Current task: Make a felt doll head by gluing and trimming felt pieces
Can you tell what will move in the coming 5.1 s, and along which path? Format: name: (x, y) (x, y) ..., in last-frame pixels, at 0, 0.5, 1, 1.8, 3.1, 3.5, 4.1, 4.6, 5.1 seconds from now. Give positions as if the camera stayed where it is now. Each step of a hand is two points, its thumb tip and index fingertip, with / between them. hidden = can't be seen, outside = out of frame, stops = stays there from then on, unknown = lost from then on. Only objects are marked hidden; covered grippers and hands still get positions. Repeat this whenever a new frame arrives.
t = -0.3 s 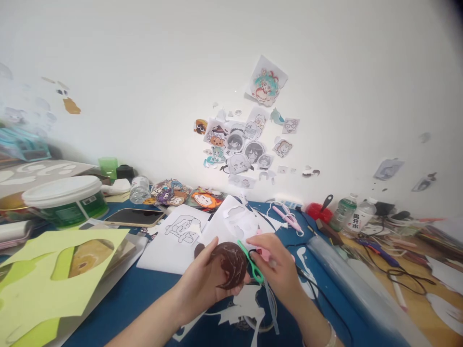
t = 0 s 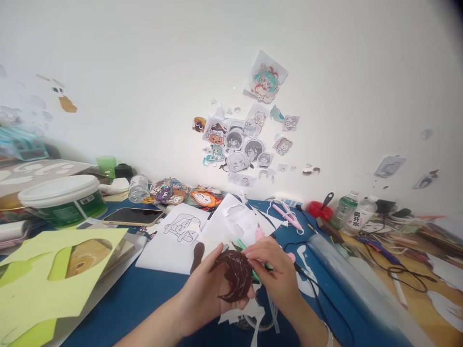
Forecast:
brown felt bangs piece: (237, 273) (235, 282) (254, 252) (259, 239) (242, 258) (242, 257) (242, 253) (238, 246) (236, 243)
felt doll head with brown ponytail: (203, 254) (203, 254) (203, 254) (215, 245) (240, 272) (240, 270) (240, 266) (236, 260) (234, 257)
left hand: (226, 243)/(249, 269) (227, 247)/(248, 283) (226, 243)/(229, 269) (222, 248)/(217, 244) (236, 244)/(238, 243) (237, 245)/(238, 243) (237, 245)/(236, 239) (232, 241)/(231, 234) (231, 239)/(228, 232)
right hand: (251, 256)/(244, 260) (249, 265)/(243, 270) (271, 243)/(266, 248) (269, 231)/(266, 235) (254, 246)/(249, 252) (254, 245)/(249, 250) (255, 242)/(249, 243) (250, 253)/(244, 237) (247, 259)/(243, 235)

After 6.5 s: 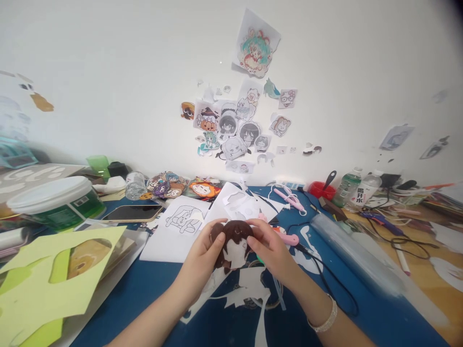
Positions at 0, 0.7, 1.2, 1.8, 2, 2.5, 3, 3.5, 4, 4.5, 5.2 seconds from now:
brown felt bangs piece: (236, 231) (238, 245) (247, 253) (247, 255) (247, 251) (248, 253) (247, 250) (240, 245) (240, 247) (251, 238) (251, 245)
felt doll head with brown ponytail: (234, 246) (233, 248) (244, 256) (245, 259) (245, 255) (246, 256) (245, 253) (238, 257) (237, 260) (248, 251) (248, 258)
left hand: (228, 229)/(228, 223) (233, 245)/(235, 247) (232, 264)/(246, 254) (224, 273)/(240, 257) (225, 271)/(241, 257) (227, 274)/(243, 259) (226, 265)/(242, 254) (232, 241)/(231, 245) (231, 237)/(230, 244) (241, 242)/(246, 249) (245, 248)/(251, 253)
right hand: (247, 237)/(242, 226) (246, 245)/(245, 248) (251, 267)/(241, 247) (257, 264)/(233, 238) (255, 262)/(232, 232) (258, 262)/(240, 227) (254, 254)/(239, 225) (248, 230)/(244, 254) (247, 232)/(242, 250) (261, 222)/(248, 230) (258, 225)/(239, 231)

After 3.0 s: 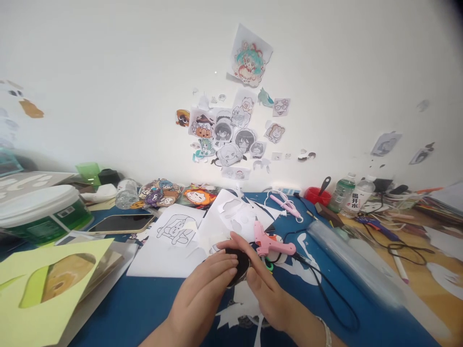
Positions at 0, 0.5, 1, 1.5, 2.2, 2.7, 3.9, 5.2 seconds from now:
brown felt bangs piece: (242, 263) (235, 257) (235, 260) (247, 250) (246, 257) (250, 256) (248, 255) (215, 221)
felt doll head with brown ponytail: (239, 267) (232, 270) (231, 274) (243, 264) (243, 271) (245, 271) (243, 270) (212, 233)
left hand: (220, 280)/(236, 268) (226, 253)/(226, 257) (226, 249)/(224, 257) (236, 254)/(241, 261) (239, 261)/(247, 265) (236, 256)/(247, 260) (237, 254)/(245, 248) (214, 235)/(213, 230)
right hand: (248, 268)/(233, 236) (243, 241)/(240, 267) (242, 243)/(237, 263) (257, 232)/(243, 240) (253, 235)/(234, 242) (257, 230)/(239, 240) (258, 236)/(234, 241) (229, 277)/(222, 269)

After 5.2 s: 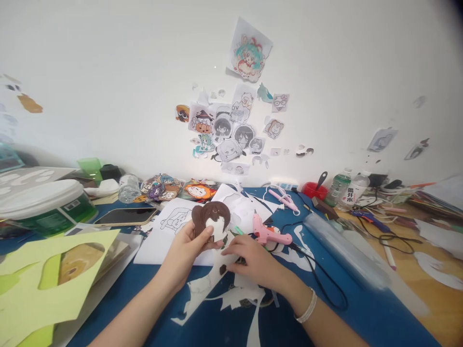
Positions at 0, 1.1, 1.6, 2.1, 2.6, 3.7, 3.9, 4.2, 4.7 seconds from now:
brown felt bangs piece: (216, 212) (223, 221) (223, 220) (223, 219) (225, 220) (226, 220) (227, 220) (228, 222) (230, 225)
felt doll head with brown ponytail: (213, 224) (220, 230) (221, 232) (221, 230) (222, 231) (224, 231) (225, 231) (224, 234) (226, 236)
small dark felt piece: (223, 270) (230, 242) (235, 238) (234, 240) (233, 243) (232, 244) (232, 244) (234, 243) (235, 247)
left hand: (215, 224)/(214, 220) (228, 235)/(222, 227) (227, 234)/(221, 224) (233, 242)/(223, 223) (234, 243)/(226, 226) (233, 244)/(227, 229) (233, 245)/(227, 229) (230, 248)/(226, 230) (230, 251)/(229, 235)
right hand: (229, 264)/(223, 257) (235, 245)/(228, 244) (235, 241)/(235, 240) (234, 241)/(236, 242) (235, 240)/(238, 246) (236, 242)/(240, 247) (236, 241)/(240, 249) (237, 238)/(239, 247) (239, 239)/(245, 248)

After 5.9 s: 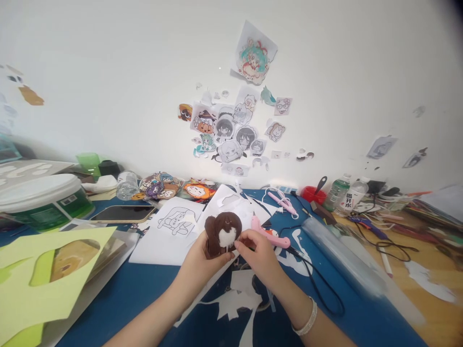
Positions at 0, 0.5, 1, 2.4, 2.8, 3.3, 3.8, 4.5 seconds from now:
pink hot glue gun: (267, 237) (267, 237) (267, 237) (267, 237) (267, 237) (261, 233) (261, 226) (251, 231)
brown felt bangs piece: (228, 223) (226, 224) (218, 236) stops
felt doll head with brown ponytail: (224, 234) (222, 235) (215, 242) stops
small dark felt piece: (233, 247) (229, 248) (233, 244) (227, 246) (226, 248) hidden hidden (211, 227)
left hand: (233, 252)/(227, 230) (227, 251)/(223, 231) (215, 248)/(210, 228) (228, 249)/(225, 268) (228, 239)/(227, 265) (219, 238)/(216, 258) (219, 238)/(215, 247) (209, 232)/(208, 241)
right hand: (237, 243)/(238, 248) (233, 247)/(228, 249) (236, 241)/(237, 244) (235, 246)/(226, 248) (235, 246)/(228, 250) (260, 239)/(250, 227) (269, 234)/(265, 228) (251, 234)/(243, 242)

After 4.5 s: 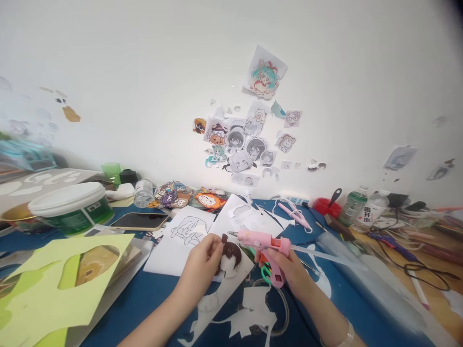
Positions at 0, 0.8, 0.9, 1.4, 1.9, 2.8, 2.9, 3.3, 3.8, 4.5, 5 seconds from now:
pink hot glue gun: (265, 245) (260, 259) (262, 259) (263, 255) (266, 254) (267, 244) (265, 244) (263, 241) stops
brown felt bangs piece: (231, 251) (231, 251) (231, 251) (231, 251) (231, 251) (231, 251) (231, 251) (231, 251) (231, 251) (234, 248) (226, 231)
felt doll head with brown ponytail: (229, 261) (229, 261) (229, 261) (229, 261) (229, 261) (229, 261) (229, 261) (229, 261) (229, 261) (231, 258) (223, 238)
small dark felt piece: (224, 238) (225, 239) (225, 239) (225, 238) (227, 238) (236, 250) (237, 252) (246, 266) (247, 268) (250, 254) (244, 258)
left hand: (223, 243)/(221, 252) (220, 242)/(221, 252) (220, 242)/(220, 251) (220, 242)/(221, 251) (221, 242)/(222, 252) (237, 248)/(234, 261) (239, 251)/(234, 264) (244, 268)/(240, 279) (236, 260)/(235, 275) (223, 264)/(219, 261) (217, 245)/(216, 244)
right hand: (265, 248)/(257, 256) (256, 263)/(265, 272) (257, 261)/(267, 272) (259, 257)/(268, 269) (261, 256)/(267, 267) (276, 247)/(270, 237) (272, 245)/(264, 239) (256, 260)/(250, 266) (255, 262)/(251, 268) (255, 251)/(252, 254) (249, 261)/(249, 263)

